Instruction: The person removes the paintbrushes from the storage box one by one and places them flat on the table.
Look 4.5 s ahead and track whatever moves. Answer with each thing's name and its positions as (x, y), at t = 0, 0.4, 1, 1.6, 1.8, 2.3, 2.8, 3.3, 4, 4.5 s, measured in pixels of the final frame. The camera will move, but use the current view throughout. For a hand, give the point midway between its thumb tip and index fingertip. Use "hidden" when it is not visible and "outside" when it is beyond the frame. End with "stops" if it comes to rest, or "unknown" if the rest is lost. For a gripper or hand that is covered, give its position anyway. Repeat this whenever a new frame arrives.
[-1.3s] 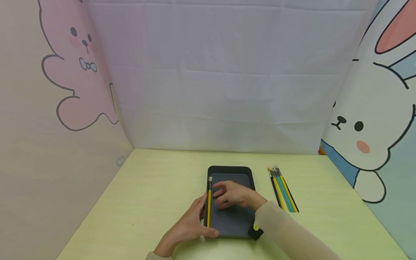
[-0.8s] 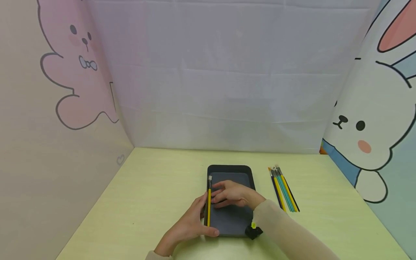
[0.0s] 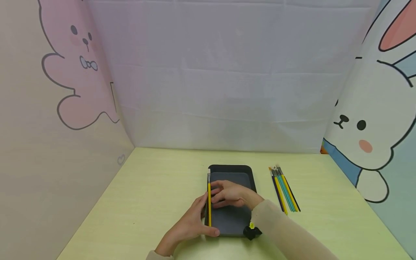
yellow paintbrush with white bristles: (209, 198) (209, 197) (209, 197) (219, 191) (226, 187) (246, 180) (271, 175) (290, 180) (295, 187) (292, 188)
right hand: (209, 193) (209, 192) (208, 191) (217, 183) (223, 180) (243, 174) (269, 169) (288, 173) (293, 181) (290, 182)

